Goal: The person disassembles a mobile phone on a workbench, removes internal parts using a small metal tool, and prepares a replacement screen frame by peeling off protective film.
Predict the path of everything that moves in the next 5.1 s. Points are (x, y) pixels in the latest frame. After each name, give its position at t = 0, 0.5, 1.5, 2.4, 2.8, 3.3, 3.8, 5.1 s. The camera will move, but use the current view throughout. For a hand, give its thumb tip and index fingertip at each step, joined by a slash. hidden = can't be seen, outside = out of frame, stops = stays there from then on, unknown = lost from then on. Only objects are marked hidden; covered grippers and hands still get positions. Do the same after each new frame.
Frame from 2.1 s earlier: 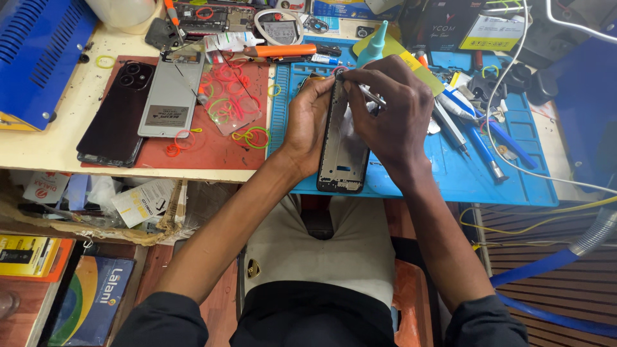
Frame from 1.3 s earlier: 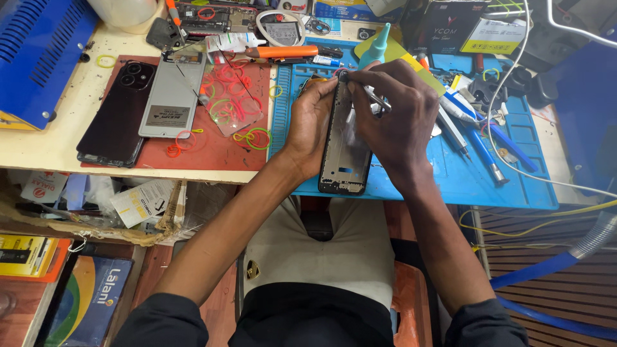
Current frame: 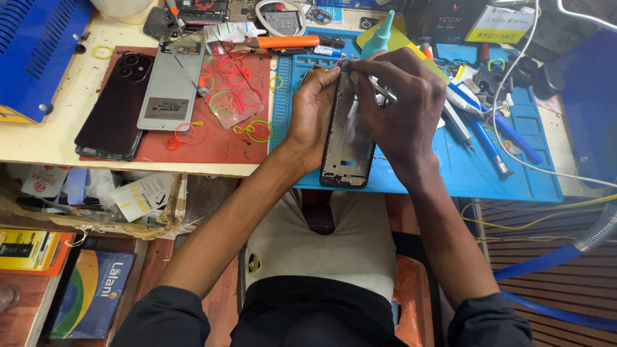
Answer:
thin silver metal tool: (380, 89) (368, 98) (374, 89) (378, 93) (378, 90) (376, 91) (373, 94) (374, 102)
left hand: (332, 68)/(363, 72) (329, 65)/(378, 56) (331, 68)/(358, 74) (332, 69)/(367, 69) (333, 70)/(364, 74) (332, 70)/(364, 75) (333, 70)/(366, 73) (334, 67)/(378, 61)
right hand: (357, 75)/(356, 62) (350, 87)/(346, 77) (356, 78)/(353, 67) (359, 82)/(356, 73) (356, 78)/(356, 67) (358, 81)/(354, 72) (356, 87)/(350, 76) (353, 90)/(353, 78)

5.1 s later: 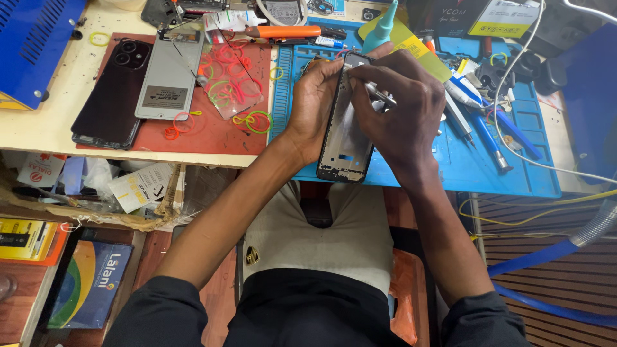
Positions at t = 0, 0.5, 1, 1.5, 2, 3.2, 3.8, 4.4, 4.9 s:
thin silver metal tool: (378, 94) (377, 93) (394, 85) (396, 83) (398, 81) (381, 89) (381, 88) (383, 86) (382, 82)
right hand: (357, 82)/(357, 70) (354, 82)/(357, 67) (354, 70)/(361, 72) (376, 61)/(373, 72) (356, 70)/(362, 74) (360, 80)/(361, 71) (361, 78)/(361, 69) (362, 76)/(361, 66) (364, 72)/(362, 64)

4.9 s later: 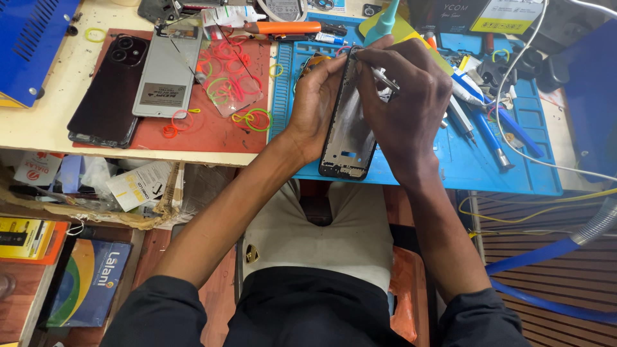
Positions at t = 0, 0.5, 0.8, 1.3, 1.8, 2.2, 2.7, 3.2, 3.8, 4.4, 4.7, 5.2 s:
thin silver metal tool: (384, 78) (374, 88) (369, 92) (378, 88) (377, 88) (376, 88) (374, 90) (377, 91) (390, 91) (390, 97) (423, 77) (392, 70)
left hand: (340, 55)/(384, 52) (340, 55)/(382, 42) (338, 53)/(378, 39) (339, 53)/(382, 41) (340, 53)/(383, 40) (340, 55)/(383, 41) (339, 55)/(381, 41) (338, 52)/(384, 38) (343, 42)/(385, 25) (344, 47)/(386, 30) stops
right hand: (365, 68)/(363, 59) (356, 76)/(356, 65) (353, 80)/(352, 68) (358, 76)/(358, 66) (357, 76)/(357, 66) (358, 77)/(357, 65) (356, 78)/(355, 67) (357, 79)/(355, 69) (346, 78)/(355, 66) (358, 76)/(367, 78) (398, 51)/(401, 25) (370, 58)/(373, 40)

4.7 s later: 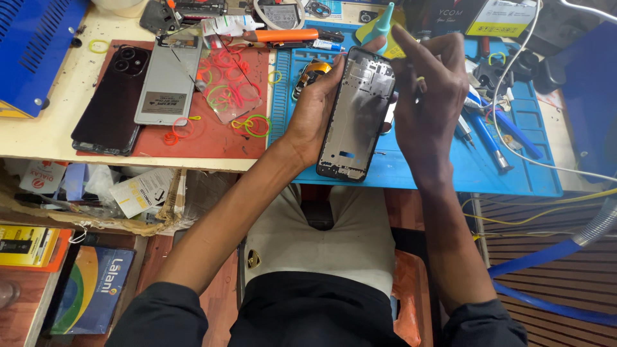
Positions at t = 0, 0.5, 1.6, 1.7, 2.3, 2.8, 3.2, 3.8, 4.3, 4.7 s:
thin silver metal tool: (420, 85) (390, 78) (387, 80) (387, 80) (374, 97) (377, 98) (383, 89) (379, 91) (380, 98) (383, 91)
right hand: (396, 61)/(398, 36) (369, 67)/(371, 50) (370, 71)/(369, 60) (370, 71)/(369, 59) (360, 83)/(357, 73) (360, 88)/(357, 77) (363, 79)/(362, 65) (364, 84)/(359, 74) (360, 86)/(357, 77) (365, 82)/(361, 70)

